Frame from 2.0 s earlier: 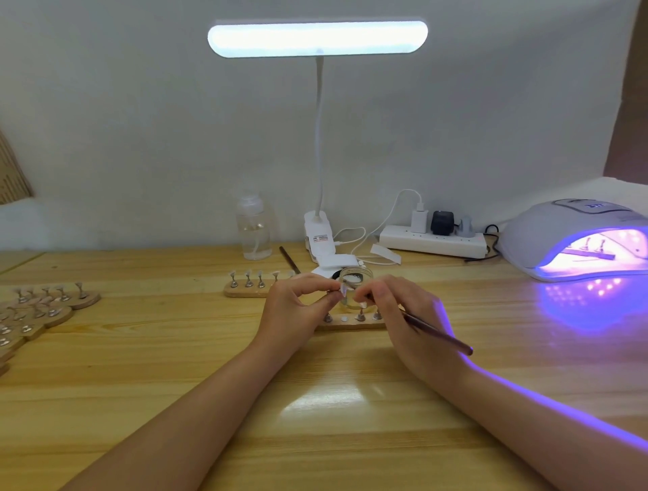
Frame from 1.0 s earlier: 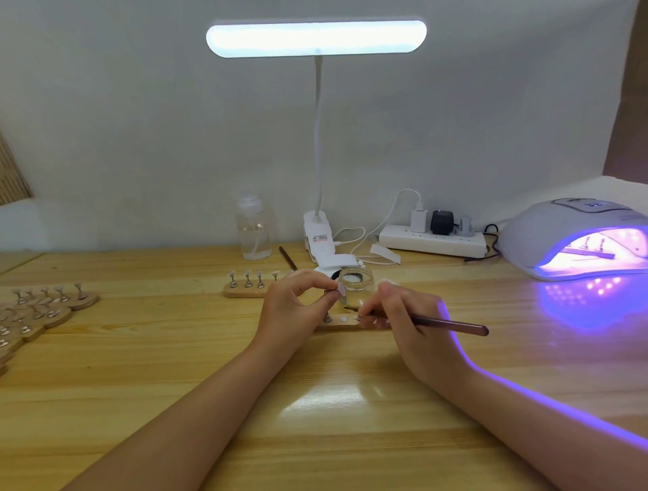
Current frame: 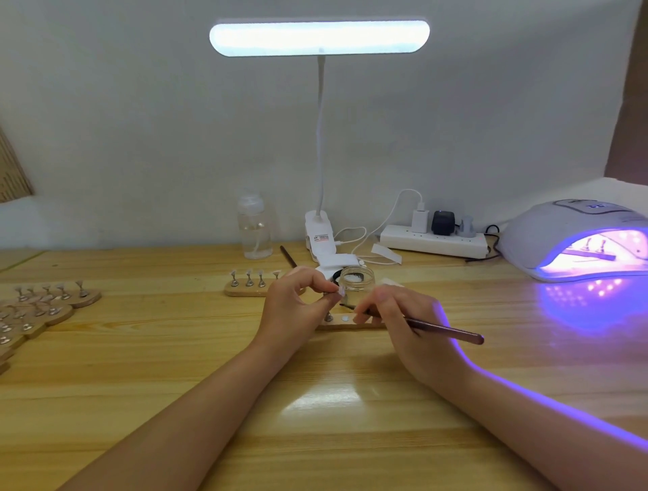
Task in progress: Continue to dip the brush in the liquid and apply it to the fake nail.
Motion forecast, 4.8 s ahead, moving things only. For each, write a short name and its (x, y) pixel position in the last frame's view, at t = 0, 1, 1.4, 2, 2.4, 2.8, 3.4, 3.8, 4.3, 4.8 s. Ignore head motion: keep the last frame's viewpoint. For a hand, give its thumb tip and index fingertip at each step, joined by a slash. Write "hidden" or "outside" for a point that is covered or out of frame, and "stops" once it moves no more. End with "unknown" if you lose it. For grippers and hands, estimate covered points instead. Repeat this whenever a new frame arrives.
right hand: (376, 286)/(351, 309) (371, 287)/(349, 303) (372, 289)/(350, 316) (359, 299)/(355, 298) (367, 280)/(360, 300) (372, 284)/(356, 306) (367, 279)/(357, 306) (375, 275)/(362, 305) (387, 275)/(367, 294) (373, 285)/(357, 301)

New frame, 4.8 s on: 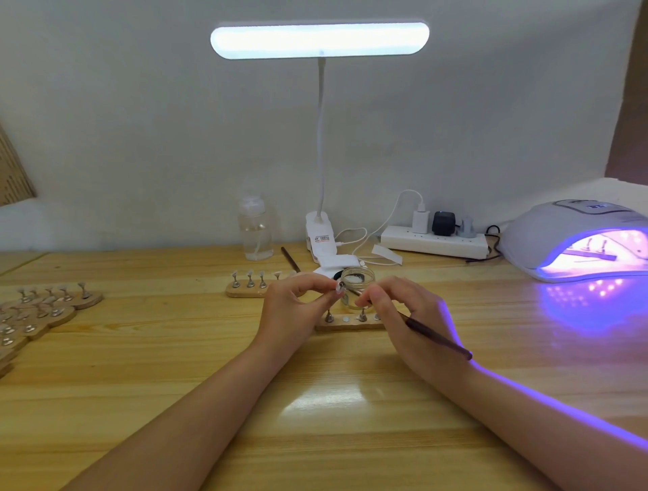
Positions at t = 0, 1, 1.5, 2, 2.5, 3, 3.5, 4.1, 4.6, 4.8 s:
right hand: (374, 286)/(358, 302) (375, 286)/(358, 313) (377, 284)/(359, 302) (382, 283)/(362, 310) (378, 284)/(359, 312) (374, 280)/(360, 301) (382, 283)/(363, 315) (378, 283)/(359, 301) (377, 285)/(358, 313) (373, 287)/(356, 311)

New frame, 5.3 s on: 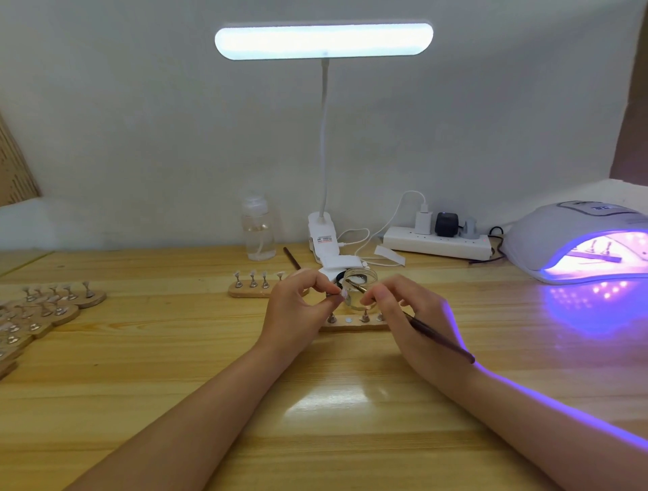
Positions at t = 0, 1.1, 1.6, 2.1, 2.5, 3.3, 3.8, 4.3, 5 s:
brown-handled nail brush: (412, 321) (420, 325) (411, 324) (429, 317) (428, 316) (428, 316) (434, 312) stops
fake nail on a metal stand: (340, 295) (342, 292) (343, 293) (342, 290) (348, 302) (349, 309) (347, 309) (337, 312) (336, 317)
left hand: (346, 294)/(341, 293) (348, 293)/(350, 284) (348, 295)/(350, 285) (351, 293)/(352, 290) (359, 306)/(357, 302) (363, 316)/(357, 291) (364, 324)/(349, 299) (360, 325)/(356, 302) (364, 319)/(364, 317)
right hand: (379, 286)/(360, 303) (386, 284)/(365, 311) (377, 286)/(360, 307) (401, 277)/(379, 303) (401, 278)/(377, 302) (400, 277)/(378, 302) (401, 269)/(383, 297) (405, 269)/(384, 295) (401, 272)/(383, 297)

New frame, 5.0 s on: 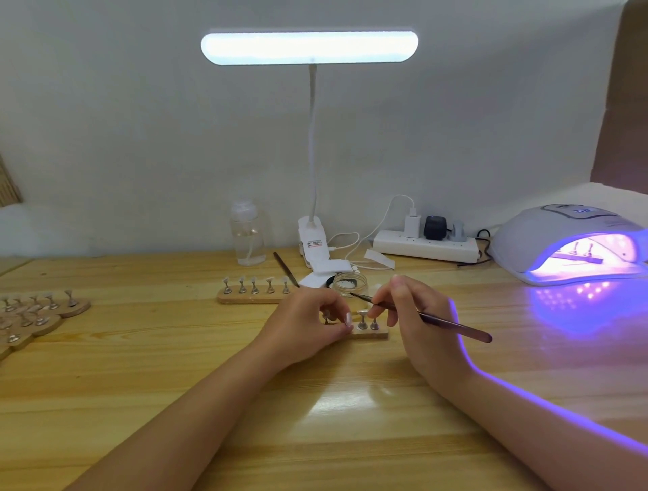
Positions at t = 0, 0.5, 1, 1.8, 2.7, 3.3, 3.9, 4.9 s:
brown-handled nail brush: (421, 316) (425, 311) (440, 268) (366, 256) (416, 240) (413, 303) (406, 312) (405, 317)
fake nail on a metal stand: (347, 321) (330, 296) stops
left hand: (354, 324)/(354, 322) (338, 303)/(340, 299) (340, 297)/(343, 294) (340, 298)/(343, 295) (340, 297)/(343, 295) (337, 297)/(342, 293) (335, 297)/(343, 287) (336, 298)/(339, 282)
right hand: (389, 277)/(372, 302) (380, 277)/(378, 281) (395, 243)/(392, 266) (331, 256)/(359, 267) (387, 221)/(396, 248) (375, 270)/(353, 281) (374, 278)/(347, 298) (373, 281)/(348, 293)

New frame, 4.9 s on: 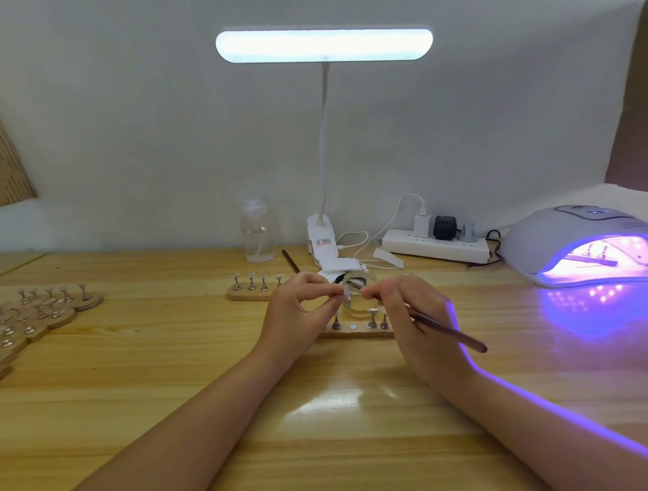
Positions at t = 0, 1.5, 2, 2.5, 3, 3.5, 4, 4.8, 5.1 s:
left hand: (347, 296)/(350, 280) (346, 298)/(353, 284) (343, 296)/(349, 285) (343, 299)/(351, 287) (343, 292)/(343, 291) stops
right hand: (386, 280)/(360, 291) (390, 279)/(358, 296) (391, 279)/(359, 288) (393, 279)/(359, 304) (397, 274)/(363, 300) (375, 287)/(347, 303) (381, 284)/(351, 292) (387, 283)/(353, 305) (391, 281)/(354, 303)

